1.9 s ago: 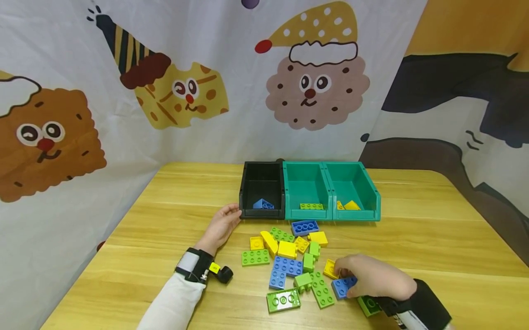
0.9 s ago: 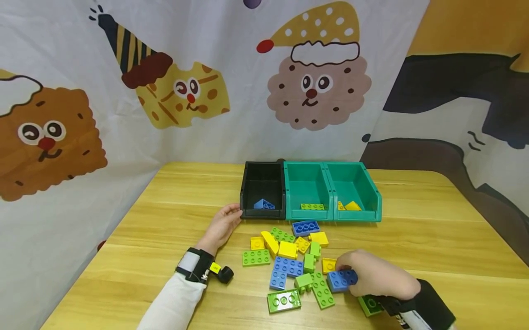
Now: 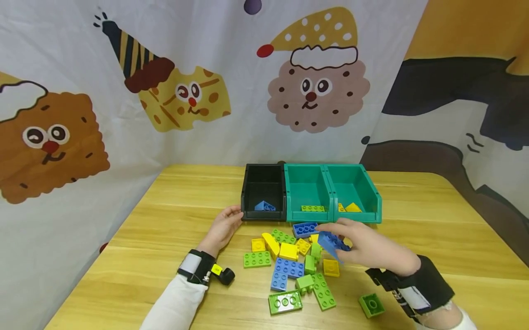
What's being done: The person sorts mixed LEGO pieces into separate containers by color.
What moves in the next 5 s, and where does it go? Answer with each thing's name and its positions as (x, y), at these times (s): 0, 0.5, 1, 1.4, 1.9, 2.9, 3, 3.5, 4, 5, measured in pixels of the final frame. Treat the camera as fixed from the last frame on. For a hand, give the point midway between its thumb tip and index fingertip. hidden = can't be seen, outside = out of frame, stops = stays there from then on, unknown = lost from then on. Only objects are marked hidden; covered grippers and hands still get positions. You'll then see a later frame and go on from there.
blue rectangular LEGO brick: (331, 245) (298, 213) (282, 216) (276, 203) (272, 200) (266, 201) (267, 201) stops
right hand: (329, 243) (297, 212) (280, 213) (276, 200) (272, 200) (265, 205) (265, 204) (259, 212) (259, 215) (298, 233)

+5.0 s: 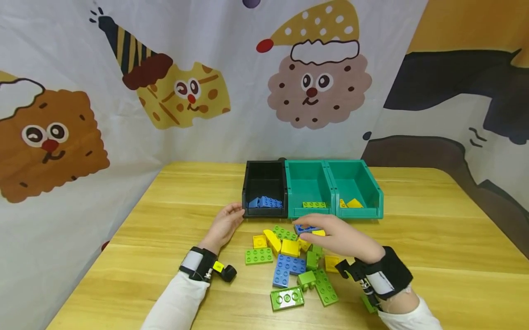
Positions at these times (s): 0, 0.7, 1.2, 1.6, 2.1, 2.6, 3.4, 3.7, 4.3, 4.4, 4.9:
green square LEGO brick: (369, 303) (369, 303) (369, 303) (368, 299) (361, 289) (350, 252) (348, 240) (340, 227) (316, 193) (313, 190) (305, 195)
right hand: (299, 231) (332, 237) (349, 285) (362, 303) (361, 300) (345, 256) (345, 242) (337, 230) (317, 192) (314, 189) (308, 192)

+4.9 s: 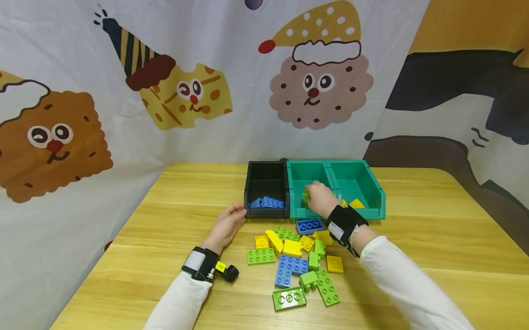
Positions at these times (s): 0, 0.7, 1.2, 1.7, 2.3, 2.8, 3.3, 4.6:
right hand: (309, 192) (308, 193) (301, 193) (302, 191) (317, 206) (333, 222) (335, 238) (335, 270)

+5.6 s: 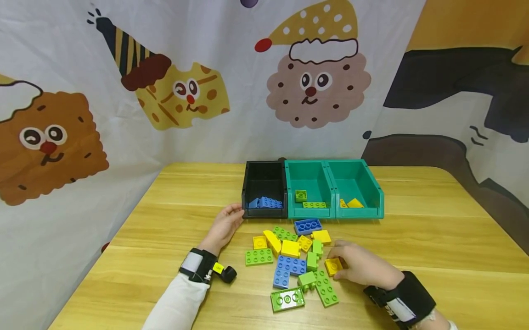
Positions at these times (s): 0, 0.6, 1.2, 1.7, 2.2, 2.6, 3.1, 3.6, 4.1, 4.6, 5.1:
yellow square LEGO brick: (334, 266) (338, 263) (344, 242) (351, 221) (354, 201) (351, 190) (345, 192) stops
right hand: (333, 273) (337, 269) (344, 245) (352, 223) (357, 202) (354, 192) (350, 196) (347, 198) (349, 198) (349, 200) (345, 186)

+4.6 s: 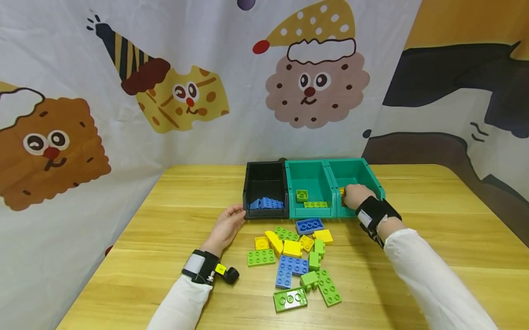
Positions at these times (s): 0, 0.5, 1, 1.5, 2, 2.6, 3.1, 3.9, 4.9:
right hand: (350, 199) (346, 185) (346, 190) (349, 201) (343, 218) (337, 222) (322, 284) (321, 294) (327, 293)

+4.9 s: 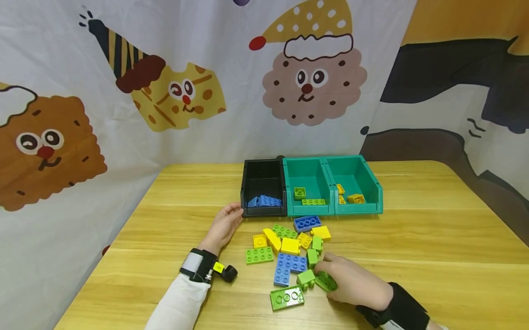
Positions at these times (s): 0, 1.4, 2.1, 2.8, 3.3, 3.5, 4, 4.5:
green flat LEGO plate: (326, 281) (339, 261) (338, 238) (323, 199) (318, 188) (316, 188) (312, 191) (307, 194)
right hand: (325, 291) (334, 265) (336, 236) (327, 198) (319, 187) (317, 185) (315, 191) (310, 196)

